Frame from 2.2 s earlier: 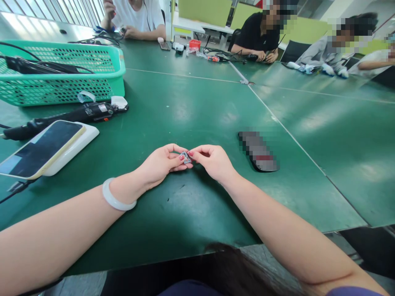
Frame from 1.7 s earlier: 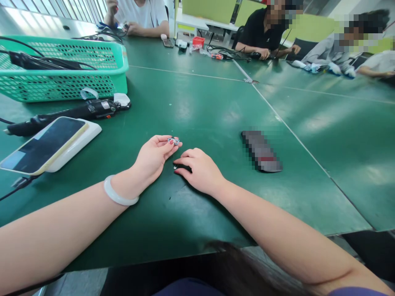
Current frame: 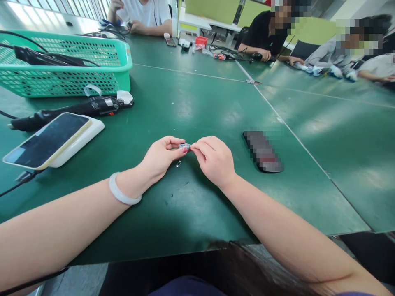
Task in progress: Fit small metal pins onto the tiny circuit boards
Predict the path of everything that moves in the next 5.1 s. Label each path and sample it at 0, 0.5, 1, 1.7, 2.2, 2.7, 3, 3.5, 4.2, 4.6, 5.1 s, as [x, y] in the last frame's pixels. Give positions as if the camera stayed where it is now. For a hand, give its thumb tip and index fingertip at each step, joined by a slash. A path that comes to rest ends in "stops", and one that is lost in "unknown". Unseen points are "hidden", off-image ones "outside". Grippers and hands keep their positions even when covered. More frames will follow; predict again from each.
left hand: [189, 149]/[184, 143] [190, 151]/[184, 144] [190, 150]/[185, 144] [192, 153]/[186, 146] stops

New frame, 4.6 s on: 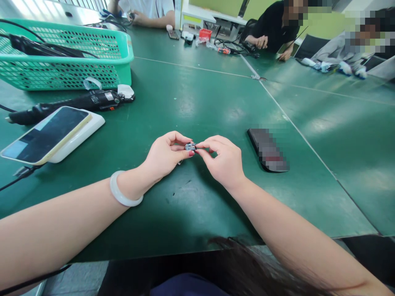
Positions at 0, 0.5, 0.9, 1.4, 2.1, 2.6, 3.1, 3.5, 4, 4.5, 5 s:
tiny blue-grey circuit board: [190, 147] [190, 146] [190, 146] [190, 147] [191, 147] [190, 147] [193, 151] [192, 150] [192, 150] [174, 133] [180, 138]
left hand: [197, 153]/[188, 145] [196, 152]/[189, 144] [197, 152]/[189, 145] [197, 150]/[190, 144] [197, 153]/[191, 142] [188, 152]/[192, 145] [189, 153]/[195, 151] [188, 153]/[195, 148] [189, 154]/[195, 149] [178, 136]/[176, 130] [183, 142]/[184, 133]
right hand: [197, 148]/[195, 149] [198, 148]/[196, 150] [199, 148]/[195, 150] [200, 147]/[195, 150] [196, 150]/[197, 150] [198, 151]/[197, 154] [199, 155]/[202, 160] [198, 153]/[201, 159] [198, 152]/[201, 158] [182, 163]/[179, 159] [188, 161]/[188, 163]

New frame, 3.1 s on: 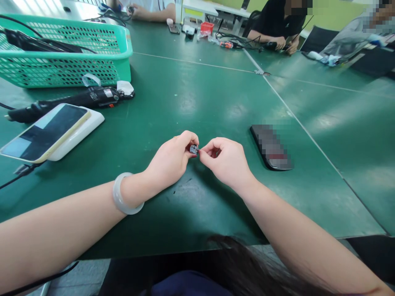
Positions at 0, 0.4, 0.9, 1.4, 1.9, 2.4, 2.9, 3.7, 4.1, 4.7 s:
tiny blue-grey circuit board: [194, 149] [193, 148] [193, 148] [174, 131] [181, 135] [184, 139] [189, 144] [189, 144] [191, 144] [187, 143]
small rectangular metal clip: [181, 161] [181, 161] [181, 161] [181, 161] [186, 160] [197, 143] [193, 144] hidden hidden hidden
left hand: [190, 151]/[196, 148] [189, 151]/[197, 146] [190, 152]/[196, 146] [178, 133]/[176, 127] [184, 140]/[185, 130] [187, 143]/[189, 135] [195, 150]/[195, 141] [194, 148]/[194, 139] [198, 149]/[195, 138] [191, 142]/[194, 137]
right hand: [201, 153]/[203, 158] [200, 151]/[202, 157] [200, 150]/[202, 156] [183, 161]/[180, 157] [189, 159]/[189, 161] [203, 144]/[200, 149] [199, 145]/[195, 149] [197, 148]/[193, 143] [198, 147]/[195, 145] [192, 147]/[191, 147]

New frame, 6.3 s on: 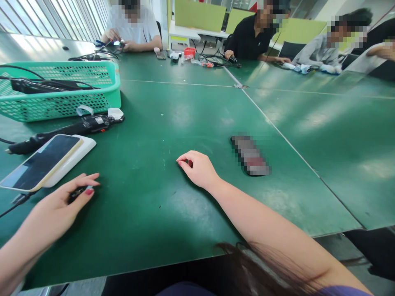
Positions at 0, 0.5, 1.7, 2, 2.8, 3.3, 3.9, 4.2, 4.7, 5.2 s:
tiny blue-grey circuit board: [88, 189] [162, 159] [166, 164] [169, 166] [170, 167] [170, 167] [171, 167] [171, 168] [170, 168] [169, 170]
left hand: [95, 186]/[97, 186] [167, 157]/[169, 158] [166, 161]/[171, 158] [172, 169]/[176, 159] [174, 169]/[177, 159] [173, 169]/[176, 159] [173, 174]/[177, 157] [173, 174]/[177, 157] [173, 171]/[177, 159] [172, 172]/[177, 161]
right hand: [181, 162]/[177, 164] [185, 162]/[178, 161] [182, 168]/[175, 168] [178, 165]/[175, 164] [177, 165]/[175, 171] [173, 166]/[172, 170] [177, 166]/[174, 170] [177, 166]/[175, 170] [174, 168]/[175, 169] [169, 173]/[171, 172]

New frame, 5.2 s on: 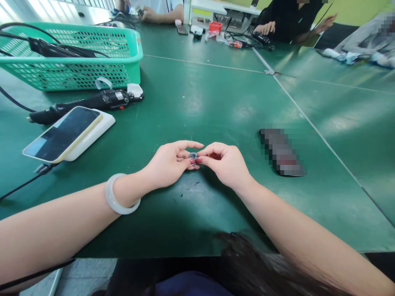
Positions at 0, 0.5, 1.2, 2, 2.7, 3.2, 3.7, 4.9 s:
tiny blue-grey circuit board: [194, 156] [193, 154] [184, 145] [191, 149] [194, 154] [183, 140] [185, 140] [194, 152]
tiny metal pin: hidden hidden [200, 159] [202, 153] [196, 150] hidden hidden hidden
tiny copper contact: hidden hidden [180, 161] [180, 161] [180, 161] [180, 161] [182, 164] [196, 145]
left hand: [198, 159]/[203, 147] [199, 157]/[201, 144] [188, 144]/[191, 137] [194, 151]/[192, 145] [201, 159]/[190, 152] [186, 141]/[179, 138] [188, 142]/[180, 138] [197, 152]/[193, 149]
right hand: [195, 159]/[196, 159] [197, 155]/[194, 155] [205, 154]/[200, 159] [202, 150]/[201, 152] [196, 151]/[196, 151] [194, 160]/[192, 157] [182, 164]/[182, 165] [209, 145]/[194, 147]

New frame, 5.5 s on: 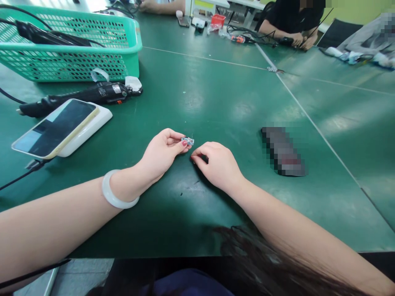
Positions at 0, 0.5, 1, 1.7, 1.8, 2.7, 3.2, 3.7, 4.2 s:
tiny blue-grey circuit board: [188, 142] [193, 146] [191, 144] [190, 144] [190, 144] [192, 145] [196, 150] stops
small rectangular metal clip: [194, 163] [194, 163] [194, 163] [200, 160] [200, 159] [205, 155] [209, 146] [198, 151] hidden
left hand: [190, 142]/[184, 140] [198, 147]/[188, 146] [195, 146]/[186, 144] [193, 145]/[185, 143] [193, 145]/[185, 143] [195, 147]/[187, 144] [199, 155]/[190, 151] stops
right hand: [194, 156]/[192, 161] [199, 144]/[198, 148] [205, 145]/[201, 143] [200, 160]/[197, 160] [200, 159]/[198, 160] [209, 153]/[204, 155] [215, 143]/[211, 149] [202, 147]/[200, 154] [202, 151]/[198, 146]

